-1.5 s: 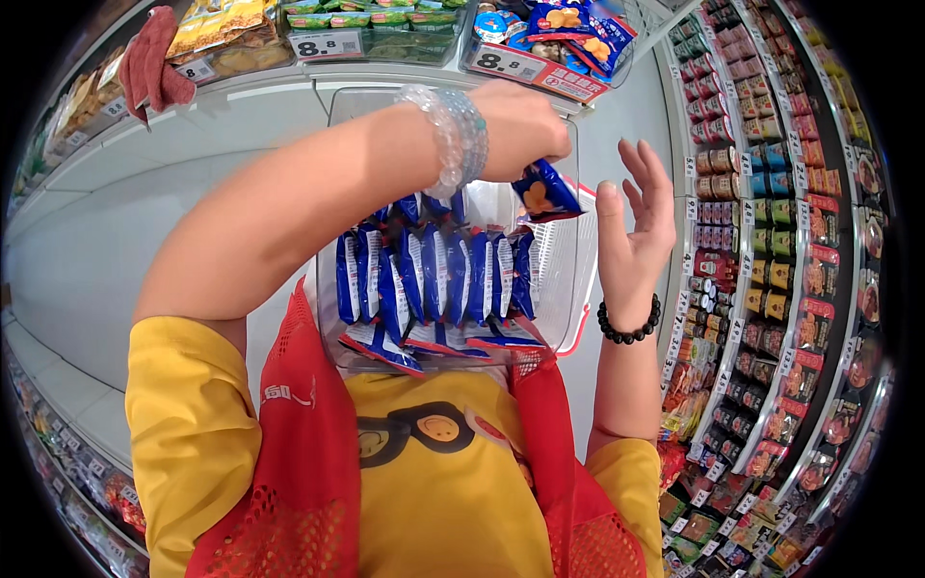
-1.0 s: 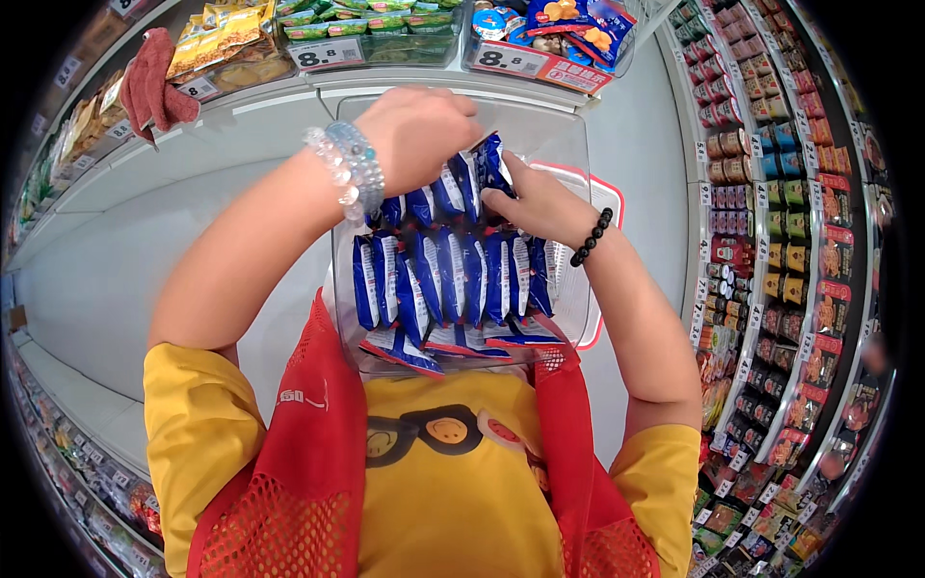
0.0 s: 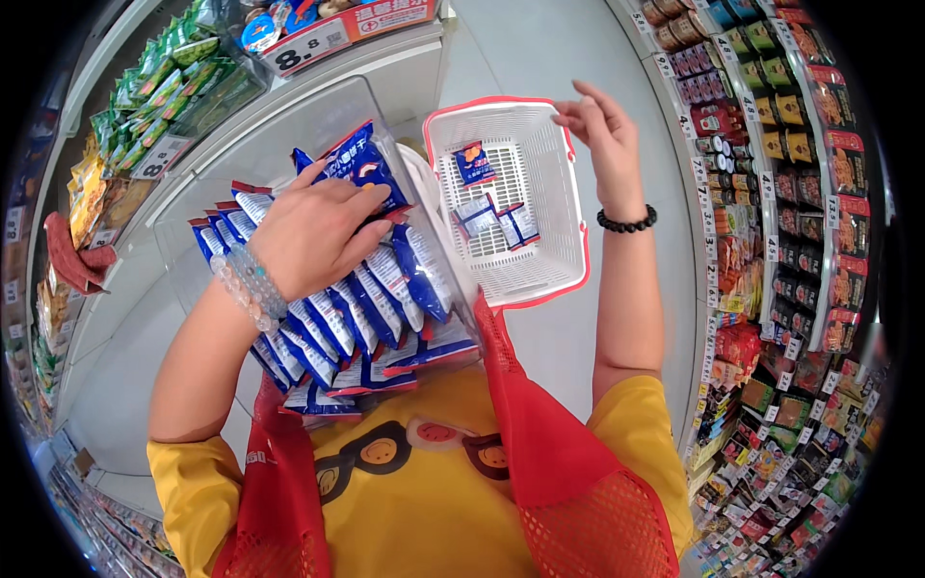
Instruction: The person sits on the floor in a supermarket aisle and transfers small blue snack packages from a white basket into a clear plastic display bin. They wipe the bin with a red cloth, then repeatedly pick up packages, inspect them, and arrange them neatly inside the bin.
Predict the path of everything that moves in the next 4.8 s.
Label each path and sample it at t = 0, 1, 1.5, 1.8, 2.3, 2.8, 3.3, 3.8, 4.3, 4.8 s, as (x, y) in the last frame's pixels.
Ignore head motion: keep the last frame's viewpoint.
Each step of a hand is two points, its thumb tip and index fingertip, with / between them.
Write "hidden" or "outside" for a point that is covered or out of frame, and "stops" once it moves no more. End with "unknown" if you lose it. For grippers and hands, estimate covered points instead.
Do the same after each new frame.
blue snack package: (361, 166) (323, 162) (319, 162) (315, 163) (314, 159) (282, 170) (321, 185) hidden hidden hidden
blue snack package: (473, 163) (473, 163) (473, 163) (469, 165) (478, 154) (501, 135) (487, 233) (482, 179) (368, 216) (321, 260)
blue snack package: (476, 217) (476, 217) (463, 213) (464, 204) (462, 190) (453, 188) (494, 252) (563, 183) (389, 167) (412, 234)
left hand: (367, 230)/(376, 204) (344, 179)/(316, 183) (335, 175)/(311, 183) (330, 177)/(311, 185) (343, 189)/(327, 190) (364, 227)/(340, 221) (380, 244)/(355, 239) (345, 221)/(350, 219) (356, 207)/(358, 206) (355, 211)/(357, 224)
right hand: (582, 103)/(571, 87) (480, 224)/(478, 239) (481, 207)/(481, 209) (480, 191)/(479, 191) (475, 188)/(475, 185) (473, 210)/(475, 189) (541, 254)/(535, 245) (609, 125)/(555, 103) (419, 93)/(407, 97) (405, 297)/(372, 285)

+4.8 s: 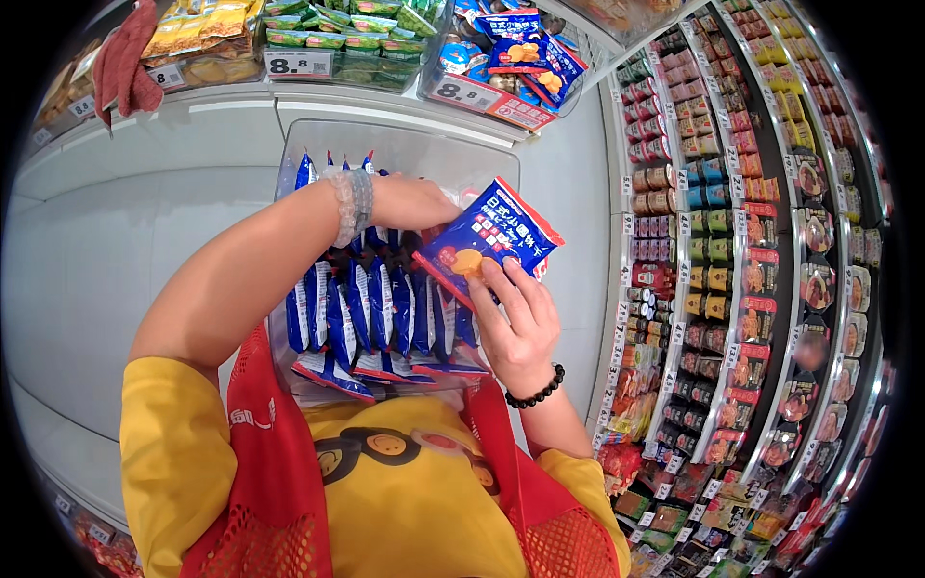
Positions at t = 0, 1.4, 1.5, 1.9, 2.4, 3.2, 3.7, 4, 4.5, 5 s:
blue snack package: hidden hidden hidden hidden hidden hidden hidden hidden (390, 196) (405, 207)
blue snack package: (488, 243) (479, 241) (493, 242) (568, 220) (472, 243) (497, 201) (465, 192) (444, 195) (450, 203) (482, 202)
blue snack package: (532, 260) (445, 261) (450, 257) (465, 256) (429, 255) (430, 236) (427, 197) (426, 195) (425, 193) (456, 202)
left hand: (463, 228)/(438, 238) (480, 200)/(458, 235) (479, 202)/(459, 238) (464, 240)/(437, 250) (475, 215)/(455, 234) (412, 240)/(421, 234) (403, 247)/(406, 242) (388, 220)/(399, 222) (336, 192)/(351, 169) (418, 187)/(425, 185)
right hand: (482, 302)/(477, 280) (526, 266)/(514, 232) (550, 252)/(543, 221) (584, 240)/(597, 222) (504, 275)/(490, 237) (502, 225)/(478, 209) (456, 244)/(448, 235) (444, 225)/(427, 219) (405, 218)/(431, 155) (450, 214)/(481, 189)

